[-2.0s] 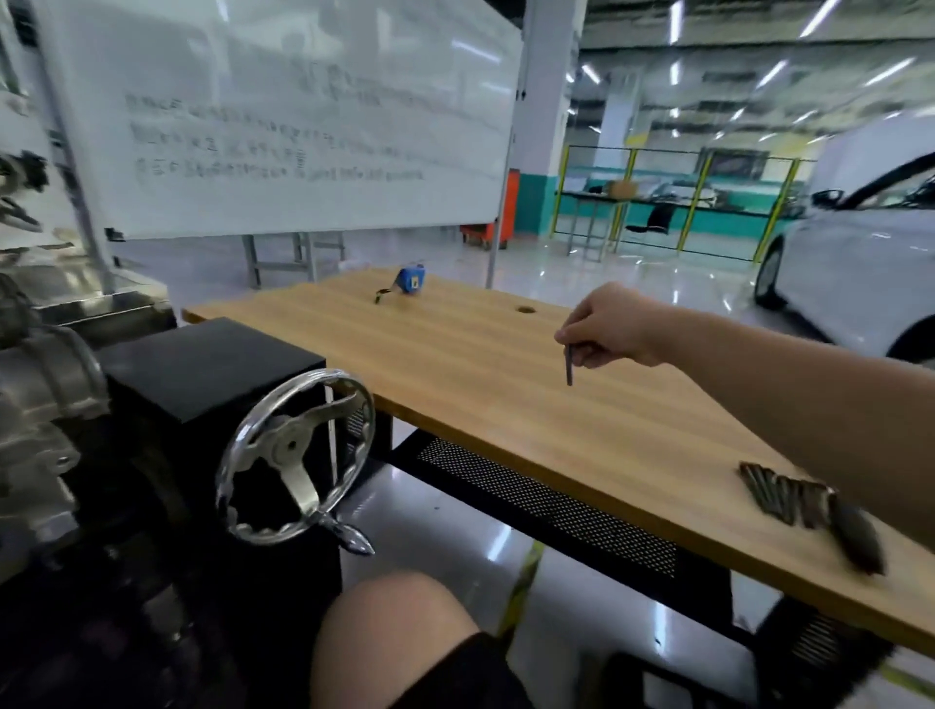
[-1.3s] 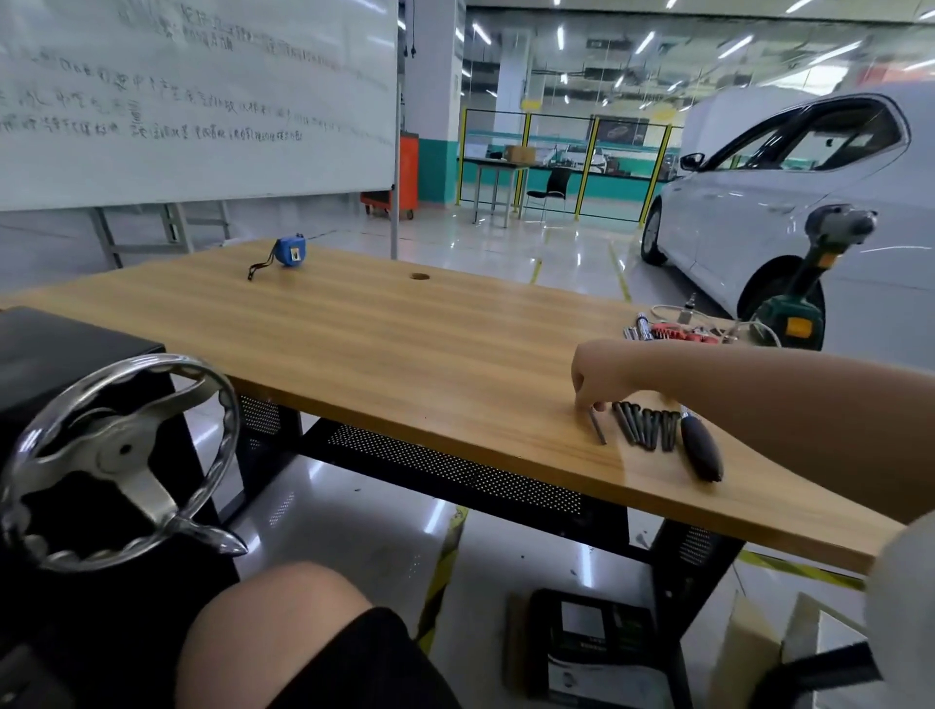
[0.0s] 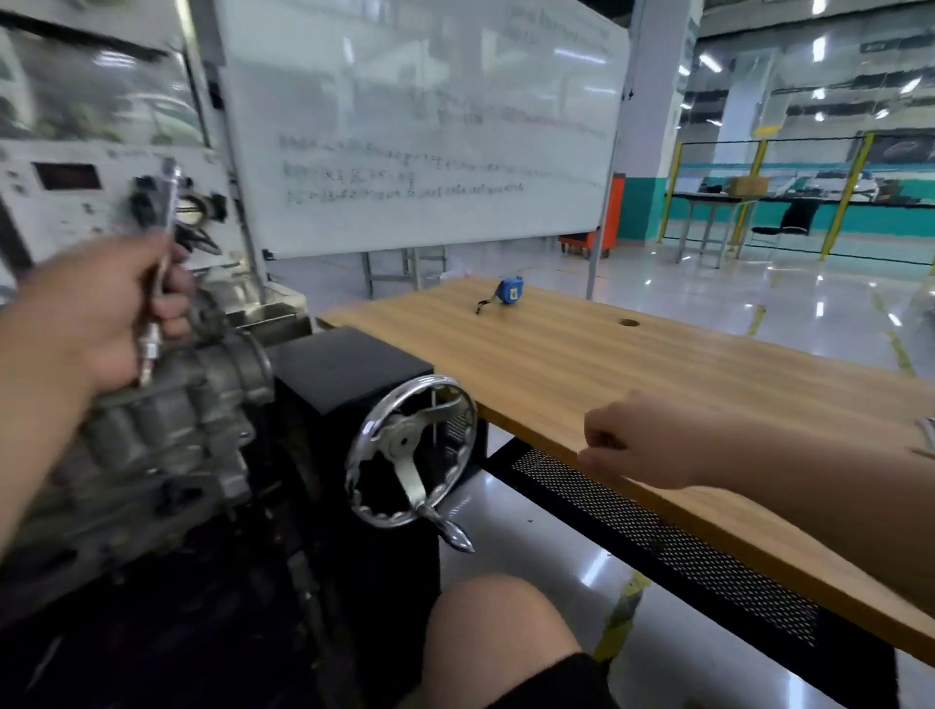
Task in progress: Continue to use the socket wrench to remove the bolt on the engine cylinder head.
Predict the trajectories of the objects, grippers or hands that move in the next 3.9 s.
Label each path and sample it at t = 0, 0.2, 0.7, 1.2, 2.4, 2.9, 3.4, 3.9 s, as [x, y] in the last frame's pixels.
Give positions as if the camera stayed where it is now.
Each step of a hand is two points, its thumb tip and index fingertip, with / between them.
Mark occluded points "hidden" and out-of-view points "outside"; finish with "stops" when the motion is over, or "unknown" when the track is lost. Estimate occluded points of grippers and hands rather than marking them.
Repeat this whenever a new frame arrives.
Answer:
chrome socket wrench extension bar: hidden [152, 270] outside outside outside outside outside outside

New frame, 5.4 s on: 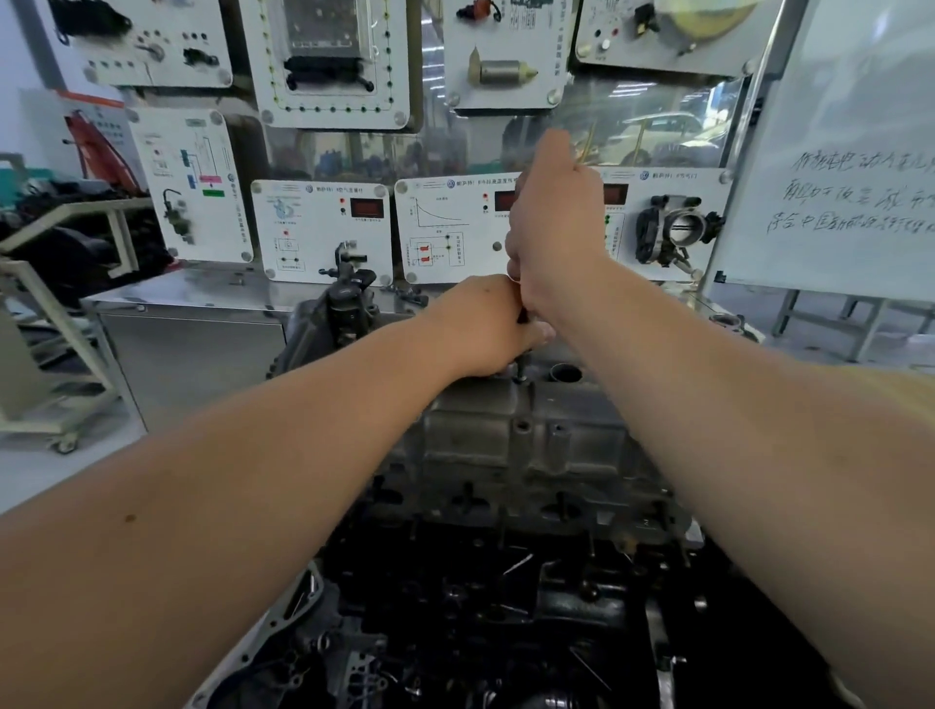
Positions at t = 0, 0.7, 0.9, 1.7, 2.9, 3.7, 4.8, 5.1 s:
chrome socket wrench extension bar: [524, 292] [533, 272] [520, 275] [530, 272] stops
left hand: [544, 316]/[514, 334] [540, 318]/[509, 329] [533, 333]/[519, 346] [549, 328]/[533, 338] [550, 325]/[534, 334] [539, 331]/[540, 334] [535, 331]/[529, 332] [542, 325]/[530, 331]
right hand: [540, 156]/[536, 197] [525, 161]/[555, 202] [506, 151]/[516, 211] [527, 170]/[529, 190] [533, 170]/[528, 190] [527, 183]/[510, 206] [521, 183]/[508, 211] [527, 189]/[519, 221]

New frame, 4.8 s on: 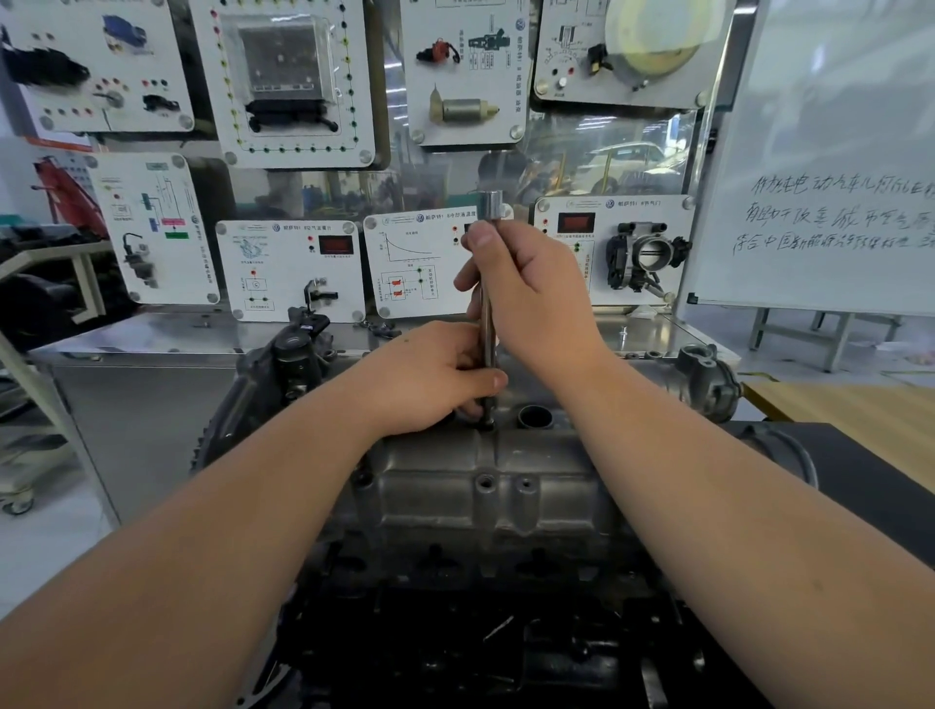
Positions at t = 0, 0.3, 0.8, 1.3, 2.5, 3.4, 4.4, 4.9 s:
right hand: [470, 223]/[459, 251] [478, 227]/[473, 260] [449, 245]/[467, 266] [456, 241]/[465, 255] [483, 223]/[480, 257] [473, 224]/[491, 240] [473, 227]/[479, 250] [476, 225]/[476, 262]

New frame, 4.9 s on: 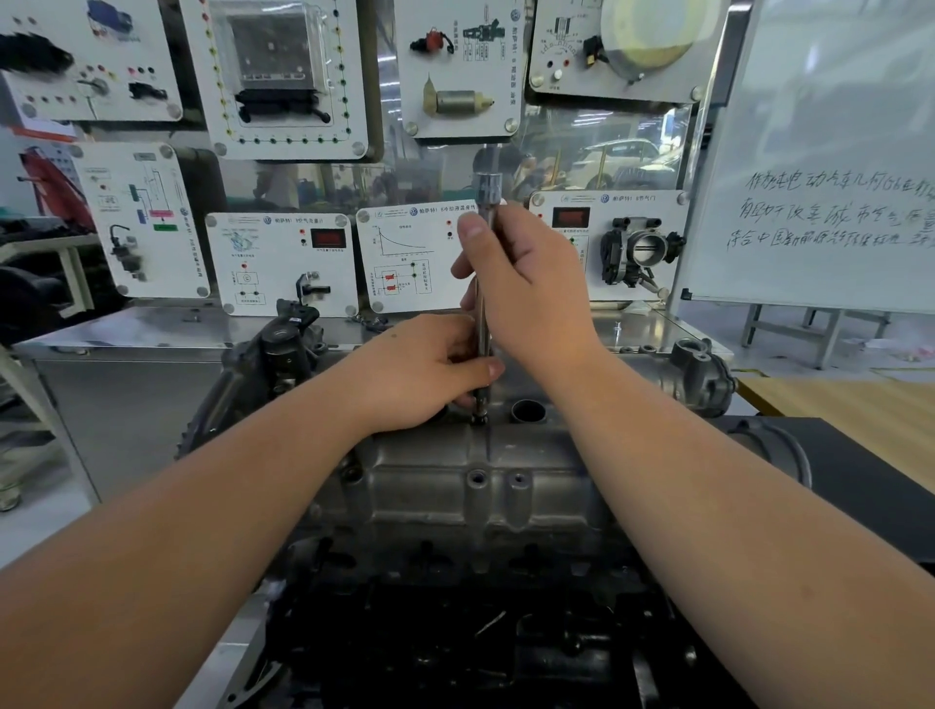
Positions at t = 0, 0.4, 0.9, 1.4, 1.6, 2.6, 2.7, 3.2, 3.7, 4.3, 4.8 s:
right hand: [468, 214]/[468, 252] [458, 220]/[467, 246] [465, 215]/[471, 239] [483, 205]/[471, 238] [476, 207]/[458, 243] [461, 207]/[458, 239] [452, 214]/[464, 238] [452, 218]/[473, 234] [453, 214]/[468, 220] [462, 210]/[475, 227] [446, 217]/[464, 219]

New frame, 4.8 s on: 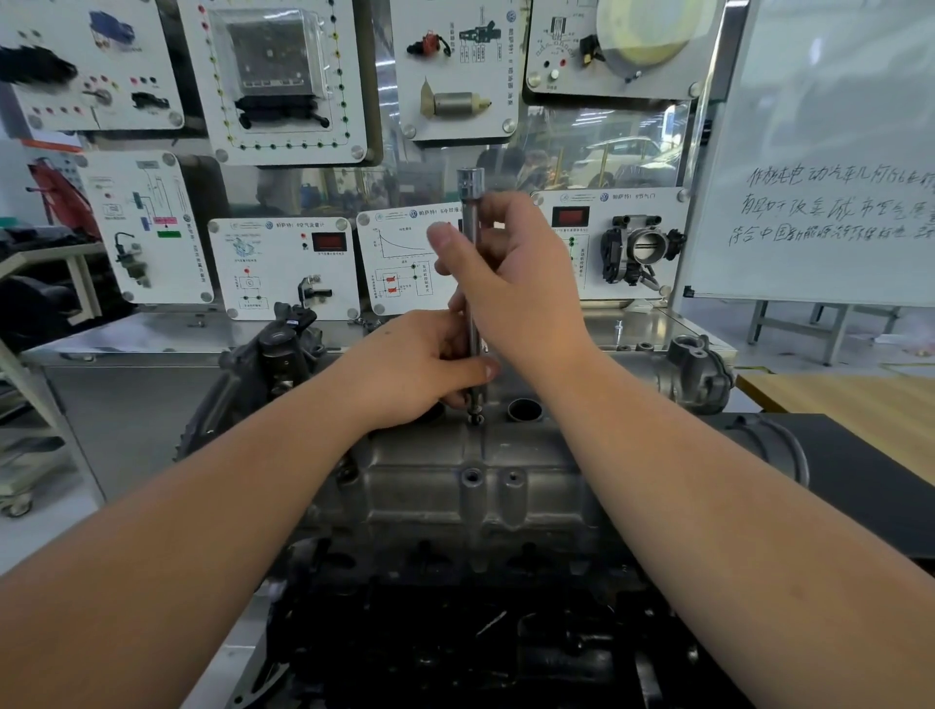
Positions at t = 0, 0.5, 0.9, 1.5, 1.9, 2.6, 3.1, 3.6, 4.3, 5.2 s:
right hand: [437, 218]/[455, 220] [449, 212]/[461, 225] [438, 219]/[451, 231] [457, 213]/[451, 233] [450, 212]/[456, 222] [466, 210]/[448, 250] [464, 217]/[448, 244] [470, 207]/[450, 239] [439, 222]/[455, 227] [436, 220]/[446, 225]

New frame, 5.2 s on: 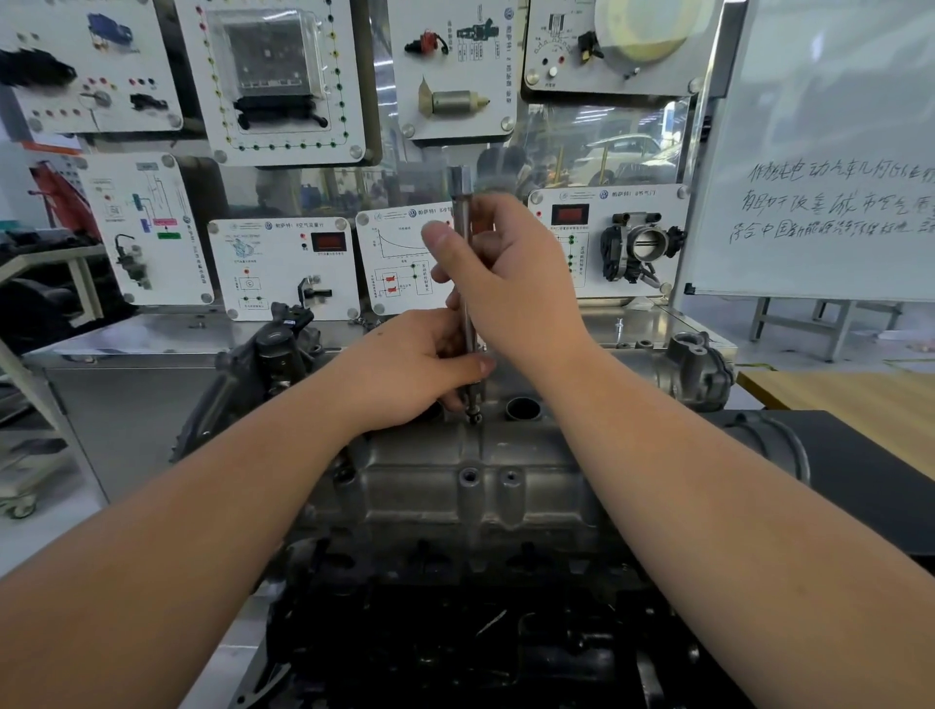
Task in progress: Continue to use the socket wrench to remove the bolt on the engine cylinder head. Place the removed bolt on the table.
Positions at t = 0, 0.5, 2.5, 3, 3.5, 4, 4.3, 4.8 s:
chrome socket wrench extension bar: [467, 294] [470, 293] [438, 276] hidden hidden hidden hidden hidden
left hand: [489, 359]/[481, 358] [490, 357]/[480, 354] [469, 337]/[458, 352] unknown
right hand: [432, 218]/[443, 223] [434, 224]/[442, 235] [594, 363]/[591, 352] unknown

